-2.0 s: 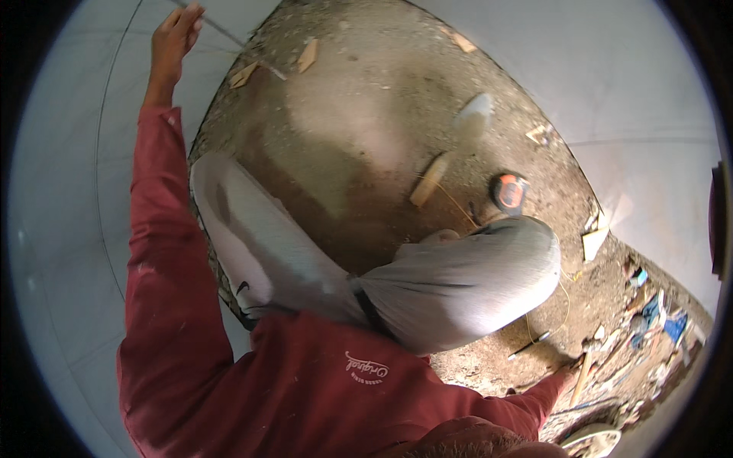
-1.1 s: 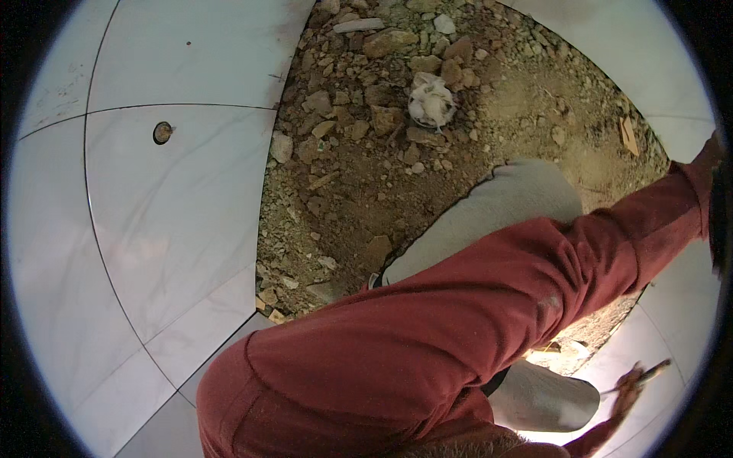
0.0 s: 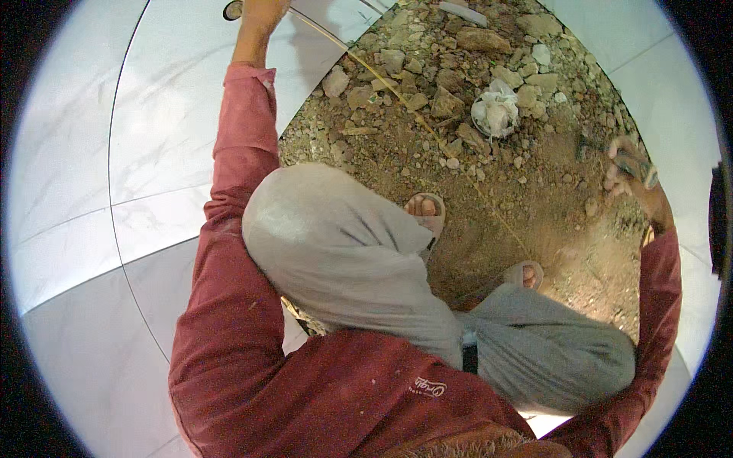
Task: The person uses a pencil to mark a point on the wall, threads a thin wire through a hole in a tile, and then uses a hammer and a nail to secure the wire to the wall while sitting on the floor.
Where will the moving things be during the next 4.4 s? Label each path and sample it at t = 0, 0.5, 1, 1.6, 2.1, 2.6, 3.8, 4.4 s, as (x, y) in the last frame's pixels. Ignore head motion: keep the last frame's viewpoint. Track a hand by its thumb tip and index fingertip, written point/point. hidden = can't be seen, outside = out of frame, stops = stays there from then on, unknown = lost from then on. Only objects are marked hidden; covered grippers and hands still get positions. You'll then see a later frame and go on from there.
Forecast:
metal stake: (372, 6) hidden hidden hidden (383, 22) (370, 16) outside outside
claw hammer: (619, 160) (614, 193) (616, 176) (622, 178) (622, 179) (619, 196) hidden hidden
yellow string: (438, 137) (420, 150) (422, 154) (429, 157) (434, 149) (444, 137) (437, 128) (435, 137)
right hand: (614, 164)/(612, 153) (607, 198)/(605, 204) (613, 184)/(615, 193) (617, 188)/(619, 196) (617, 190)/(618, 195) (613, 199)/(615, 179) outside outside

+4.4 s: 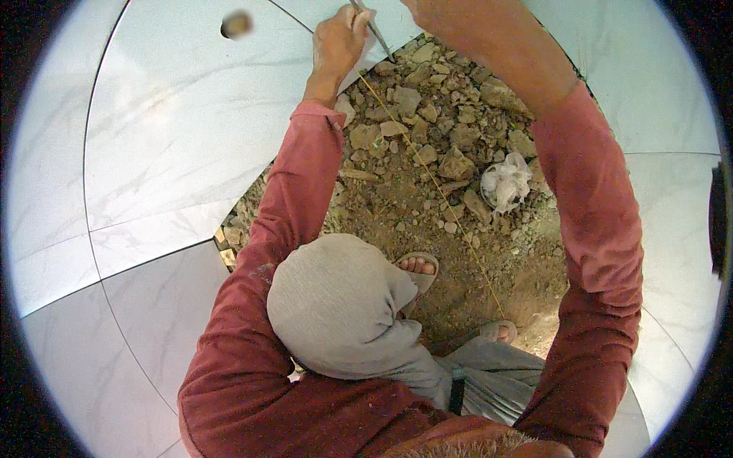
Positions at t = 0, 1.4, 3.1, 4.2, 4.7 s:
metal stake: (369, 23) (352, 24) (373, 26) (369, 22) (381, 25)
left hand: (368, 12)/(360, 21) (359, 27)/(353, 33) (372, 10)/(367, 22) (375, 13)/(362, 17) (385, 17)/(375, 20)
right hand: outside outside (520, 9)/outside outside outside

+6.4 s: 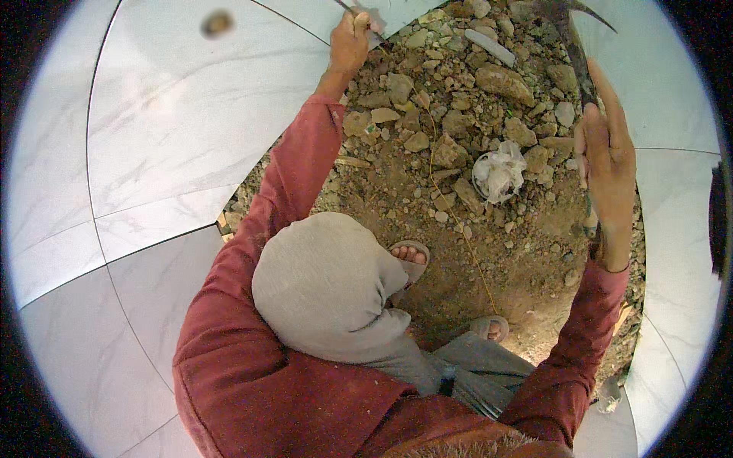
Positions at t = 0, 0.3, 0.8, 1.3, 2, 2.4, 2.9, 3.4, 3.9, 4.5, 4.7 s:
metal stake: (357, 16) (366, 16) (373, 35) (371, 27) (371, 22) (384, 13) (367, 17) (369, 16) (367, 16) (366, 20) (375, 19)
claw hammer: (589, 103) (614, 122) (571, 109) (469, 24) hidden hidden hidden outside outside outside outside
left hand: (369, 13)/(367, 18) (372, 6)/(372, 16) (358, 13)/(370, 19) (365, 13)/(361, 21) (369, 18)/(370, 21) (394, 14)/(387, 20) (376, 20)/(369, 30) (382, 24)/(376, 31) (380, 23)/(373, 28) (377, 25)/(368, 34) (386, 25)/(376, 33)
right hand: (595, 104)/(590, 66) (616, 135)/(613, 100) (572, 118)/(572, 84) (458, 31)/outside outside outside outside (401, 4)/outside outside outside (408, 14)/outside

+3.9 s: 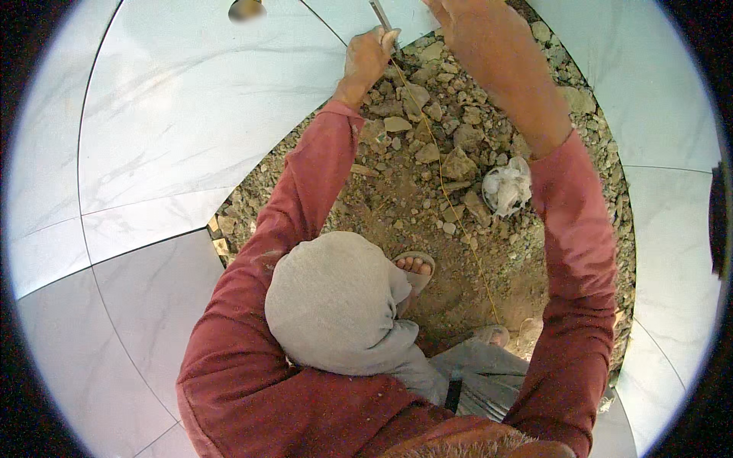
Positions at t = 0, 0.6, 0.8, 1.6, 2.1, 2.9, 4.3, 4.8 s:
metal stake: (385, 23) (384, 27) (393, 27) (388, 28) (389, 30) (390, 36) (386, 71) hidden
claw hammer: (416, 2) (420, 4) (421, 5) (420, 1) (420, 8) (421, 17) (592, 199) (592, 194)
yellow string: (442, 181) (440, 179) (444, 177) (444, 178) (441, 176) (441, 178) (437, 201) (432, 192)
left hand: (398, 32)/(389, 36) (395, 33)/(383, 41) (404, 34)/(392, 41) (402, 34)/(390, 42) (402, 39)/(393, 45) (400, 43)/(389, 48) (398, 55)/(389, 52) (368, 80)/(372, 82)
right hand: (446, 12)/outside (434, 9)/outside (444, 27)/(431, 8) (438, 20)/outside outside (437, 32)/(409, 4) (588, 201)/(603, 199) (589, 200)/(603, 196)

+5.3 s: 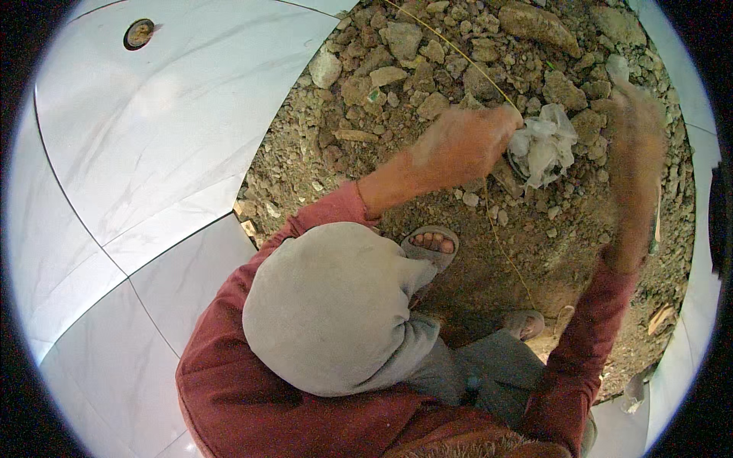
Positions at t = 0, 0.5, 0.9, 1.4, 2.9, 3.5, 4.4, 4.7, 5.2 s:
claw hammer: (657, 189) (657, 189) (657, 189) (657, 189) (657, 189) (657, 189) (658, 180) (652, 127) outside
yellow string: (504, 97) (473, 65) (503, 46) (509, 47) (508, 46) (500, 43) (485, 95) (452, 78) (445, 64)
left hand: (503, 137)/(514, 123) (351, 6)/(356, 8) outside outside outside/(375, 0) outside outside/(386, 3) outside outside
right hand: (611, 109)/(612, 79) (478, 72)/(479, 72) (496, 61)/(498, 63) (494, 56)/(489, 61) (512, 53)/(509, 70) (503, 56)/(500, 63) (650, 202)/(664, 178) (642, 152)/(645, 143) outside

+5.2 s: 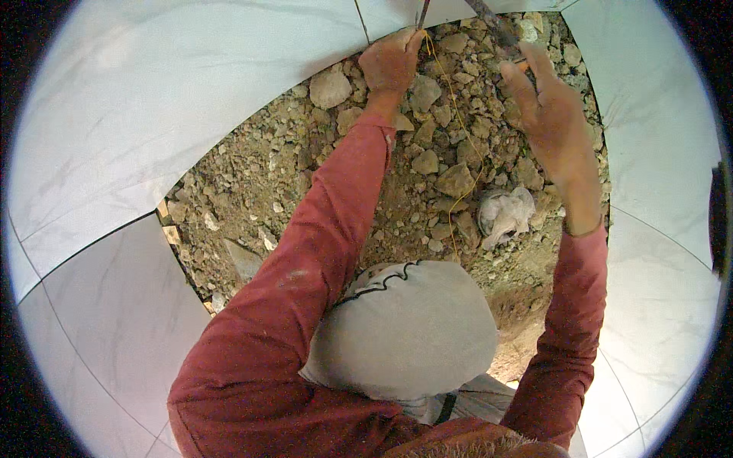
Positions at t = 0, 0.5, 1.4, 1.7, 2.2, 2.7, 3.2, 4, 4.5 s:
metal stake: (421, 18) (415, 20) (417, 20) (419, 20) (414, 25) (422, 24) (465, 26) (414, 17) (409, 16)
claw hammer: (510, 48) (539, 50) (574, 154) (566, 175) (565, 167) stops
yellow string: (476, 155) (476, 155) (476, 155) (476, 155) (476, 155) (476, 155) (469, 146) (460, 153) (461, 151)
left hand: (424, 38)/(405, 41) (416, 35)/(396, 39) (422, 36)/(402, 41) (423, 36)/(410, 34) (414, 43)/(404, 36) (415, 44)/(410, 29) (400, 45)/(409, 31) (406, 44)/(400, 39) (408, 41)/(402, 36)
right hand: (509, 70)/(522, 47) (513, 73)/(519, 42) (568, 159)/(580, 147) (566, 184)/(577, 174) (416, 10)/outside (426, 15)/(433, 4) (457, 19)/(460, 23) (521, 64)/(520, 42) (555, 175)/(567, 163)

